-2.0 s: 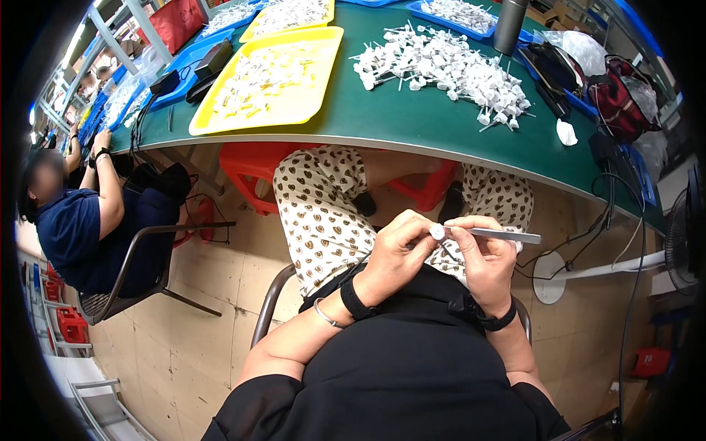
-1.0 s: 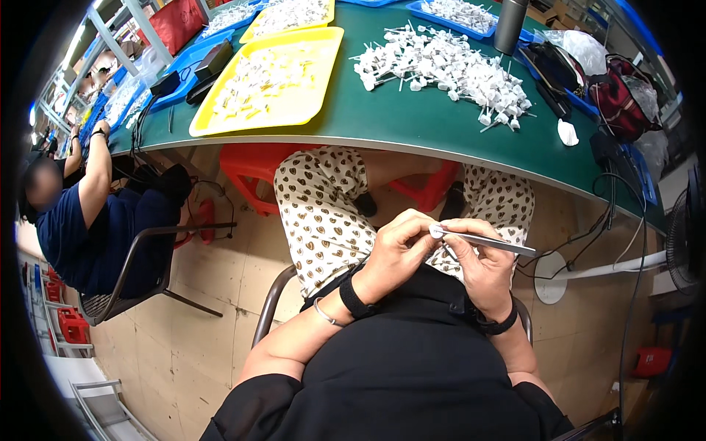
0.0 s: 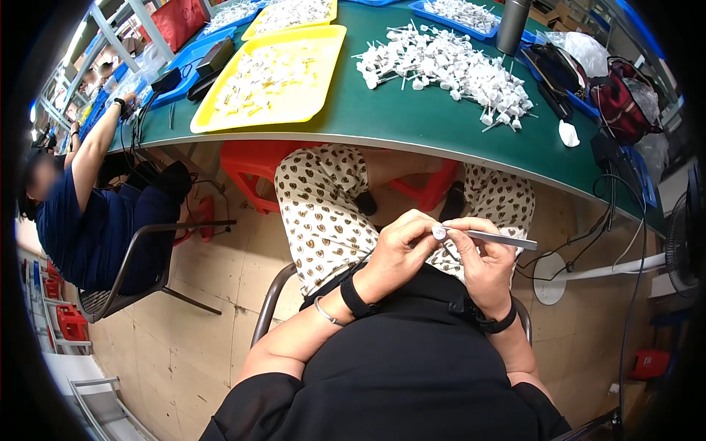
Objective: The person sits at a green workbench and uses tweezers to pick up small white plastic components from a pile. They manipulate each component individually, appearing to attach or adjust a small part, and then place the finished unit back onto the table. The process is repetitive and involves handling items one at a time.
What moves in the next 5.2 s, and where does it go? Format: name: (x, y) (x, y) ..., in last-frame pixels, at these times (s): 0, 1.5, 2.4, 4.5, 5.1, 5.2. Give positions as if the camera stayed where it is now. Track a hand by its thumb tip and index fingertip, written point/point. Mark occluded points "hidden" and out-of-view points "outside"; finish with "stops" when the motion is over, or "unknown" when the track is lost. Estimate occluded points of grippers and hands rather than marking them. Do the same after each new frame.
metal tweezers: (491, 237) (490, 234) (496, 226) (527, 210) (540, 209) (535, 209)
left hand: (439, 236)/(440, 231) (439, 239)/(442, 235) (436, 231)/(441, 226) (511, 124)/(511, 89) (481, 112)/(476, 84) (473, 109)/(471, 84)
right hand: (450, 233)/(449, 225) (451, 234)/(450, 229) (463, 229)/(460, 213) (506, 202)/(500, 193) (522, 199)/(514, 191) (515, 199)/(508, 192)

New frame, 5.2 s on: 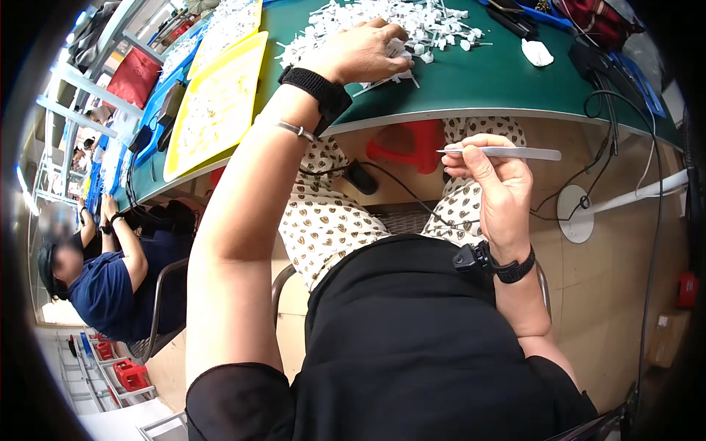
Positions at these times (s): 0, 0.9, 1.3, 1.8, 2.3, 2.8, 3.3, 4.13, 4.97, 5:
metal tweezers: (501, 152) (492, 422) (498, 414) (482, 156) (446, 183) (449, 193) (450, 198) (447, 199) stops
small white plastic component: hidden hidden hidden (360, 135) (392, 198) (395, 198) (397, 201) (399, 201) (402, 209) (401, 209)
left hand: (409, 62)/(401, 36) (359, 100)/(353, 93) (360, 89)/(352, 89) (369, 143)/(371, 137) (393, 200)/(394, 198) (399, 204)/(400, 198) (399, 206)/(398, 203) (398, 206)/(396, 204) (401, 212)/(400, 206) (401, 212)/(400, 206)
right hand: (470, 148)/(462, 142) outside/(530, 440) (506, 436)/(529, 409) (457, 162)/(442, 144) (413, 190)/(407, 174) (410, 199)/(406, 186) (408, 202)/(405, 195) (406, 203)/(403, 197) stops

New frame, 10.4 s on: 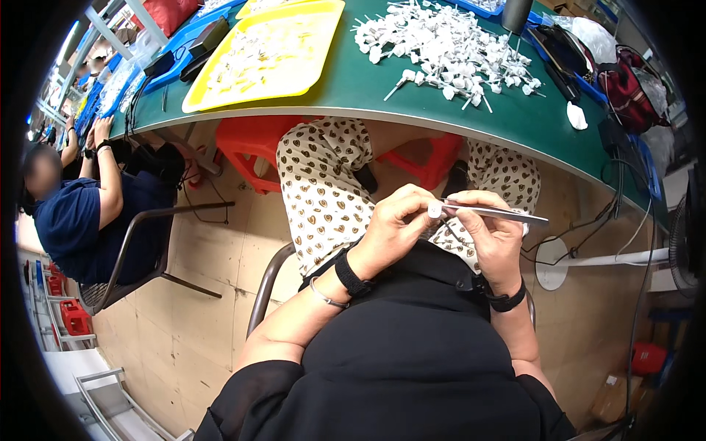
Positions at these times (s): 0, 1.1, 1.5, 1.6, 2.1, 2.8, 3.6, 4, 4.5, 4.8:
metal tweezers: (496, 213) (497, 202) (508, 198) (509, 198) (512, 199) (503, 206) (494, 215) (495, 213) stops
small white plastic component: (435, 209) (430, 200) (302, 70) hidden hidden hidden hidden hidden hidden hidden
small white plastic component: (407, 76) (407, 76) (407, 76) (407, 76) (421, 125) (435, 198) (436, 209) stops
left hand: (437, 213)/(439, 209) (431, 208)/(434, 196) (318, 76)/(308, 57) (275, 48)/(256, 34) (403, 80)/(389, 76) (437, 204)/(437, 199) (435, 214)/(433, 205) (435, 215)/(433, 208) (436, 215)/(434, 212) (438, 215)/(440, 206)
right hand: (457, 212)/(456, 200) (466, 199)/(465, 188) (479, 194)/(477, 185) (481, 193)/(478, 184) (484, 195)/(480, 187) (474, 203)/(471, 189) (455, 208)/(452, 203) (457, 206)/(453, 204) stops

